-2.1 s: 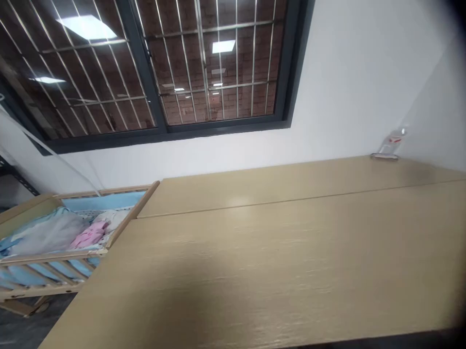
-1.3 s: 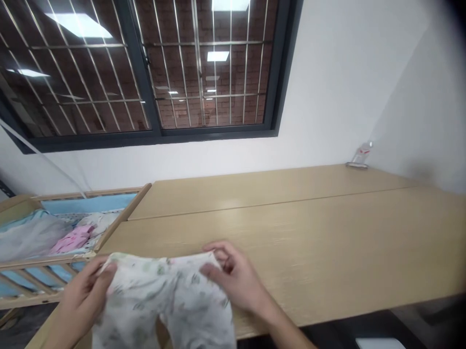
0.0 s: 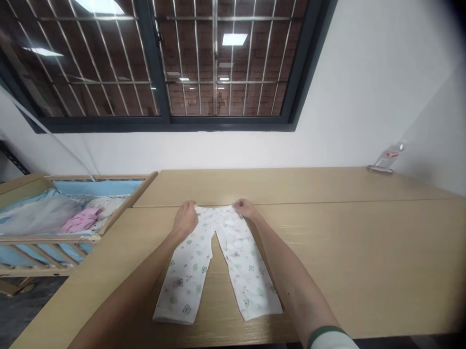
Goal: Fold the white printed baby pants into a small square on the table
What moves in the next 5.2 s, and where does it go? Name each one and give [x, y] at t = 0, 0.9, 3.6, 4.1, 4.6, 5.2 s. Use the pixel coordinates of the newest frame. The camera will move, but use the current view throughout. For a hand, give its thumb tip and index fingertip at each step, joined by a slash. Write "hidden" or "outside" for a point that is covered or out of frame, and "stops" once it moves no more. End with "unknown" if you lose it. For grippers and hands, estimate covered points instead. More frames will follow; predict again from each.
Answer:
white printed baby pants: [217, 254] [215, 254] [206, 264] [202, 262] [207, 280] [212, 246]
left hand: [197, 211]/[199, 207] [264, 297]/[265, 313] unknown
right hand: [234, 205]/[235, 207] [233, 202]/[236, 199] [206, 209]/[205, 200] [214, 302]/[204, 289] [230, 327]/[217, 328] [219, 220]/[220, 218]

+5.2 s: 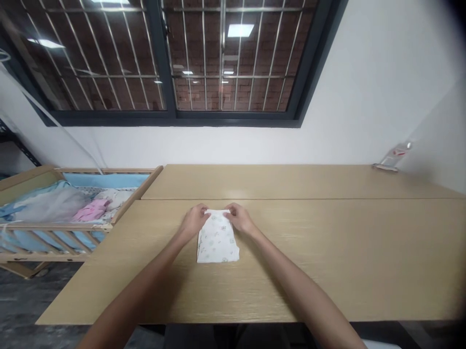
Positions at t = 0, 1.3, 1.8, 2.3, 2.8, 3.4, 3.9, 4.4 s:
white printed baby pants: [218, 237] [217, 240] [216, 238] [215, 234] [216, 224] [217, 220] [214, 214] [213, 218]
left hand: [208, 213]/[208, 210] [225, 278]/[219, 254] [216, 272]/[217, 254] [199, 250]/[206, 247] [202, 224]/[202, 226] [202, 217]/[201, 217] [221, 224]/[216, 206] [217, 225]/[208, 210]
right hand: [224, 213]/[225, 211] [206, 228]/[199, 216] [210, 217]/[207, 205] [230, 265]/[223, 246] [226, 219]/[224, 222] [227, 212]/[228, 214] [209, 228]/[206, 211] [214, 222]/[214, 209]

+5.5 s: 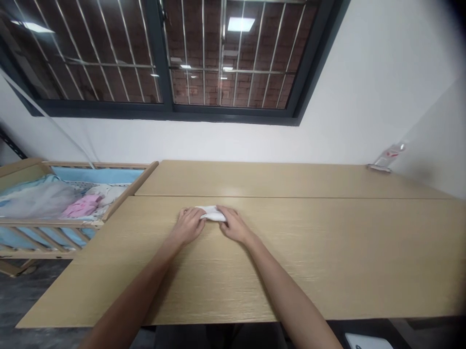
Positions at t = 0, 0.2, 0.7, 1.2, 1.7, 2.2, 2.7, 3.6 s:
white printed baby pants: [211, 213] [214, 215] [219, 226] [218, 227] [216, 220] [217, 226] [217, 228] [216, 255]
left hand: [204, 218]/[207, 215] [203, 213]/[205, 210] [213, 223]/[206, 217] [211, 226]/[207, 221] [229, 254]/[230, 246] [225, 244]/[222, 239] [208, 222]/[201, 230] [210, 258]/[202, 257]
right hand: [223, 222]/[216, 207] [223, 218]/[219, 204] [227, 210]/[234, 203] [226, 203]/[225, 201] [216, 238]/[204, 229] [219, 214]/[215, 204] [230, 206]/[225, 203] [226, 250]/[222, 235]

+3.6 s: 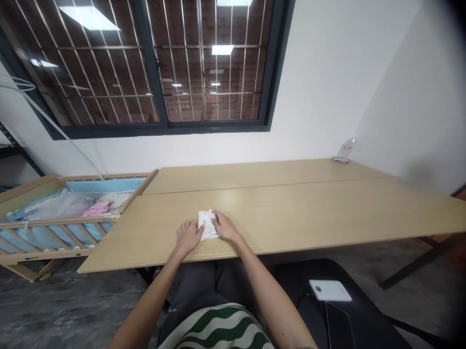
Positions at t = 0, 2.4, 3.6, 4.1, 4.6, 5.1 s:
white printed baby pants: [207, 224] [159, 278] [208, 229] [209, 227] [207, 227] [209, 220]
left hand: [202, 225]/[197, 228] [124, 247]/[121, 244] [200, 212]/[193, 203] [202, 204]/[199, 196] [198, 206]/[196, 200] [202, 201]/[201, 195]
right hand: [213, 218]/[211, 211] [192, 234]/[199, 228] unknown

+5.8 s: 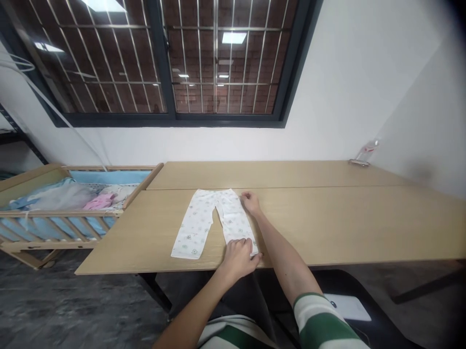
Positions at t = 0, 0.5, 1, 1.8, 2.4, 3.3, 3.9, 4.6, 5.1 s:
white printed baby pants: [215, 220] [215, 219] [214, 219] [197, 224] [196, 225] [195, 221] [197, 220] [196, 223] [194, 223]
left hand: [260, 254]/[252, 251] [259, 258]/[254, 251] [253, 253]/[252, 253] [183, 248]/[183, 258] [173, 252]/[172, 262] [196, 276]/[196, 257] [194, 276]/[196, 258] [192, 275]/[199, 253] [183, 266]/[188, 250]

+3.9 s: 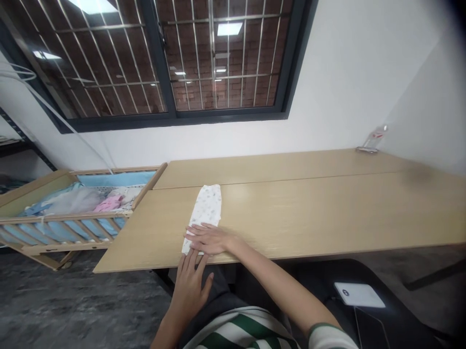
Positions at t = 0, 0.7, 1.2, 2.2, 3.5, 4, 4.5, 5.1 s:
white printed baby pants: [205, 216] [204, 220] [202, 219] [217, 234] [217, 214] stops
left hand: [206, 271]/[207, 253] [204, 270]/[210, 248] [195, 262]/[199, 246] [204, 269]/[210, 260] [227, 245]/[221, 231] [226, 244]/[220, 229] [226, 243]/[219, 229] [208, 231]/[210, 231]
right hand: [191, 246]/[183, 236] [202, 199]/[201, 191] [201, 217]/[198, 215] [235, 264]/[223, 257] [202, 233]/[192, 224] [207, 216]/[202, 207] [211, 206]/[208, 196] [225, 239]/[221, 220]

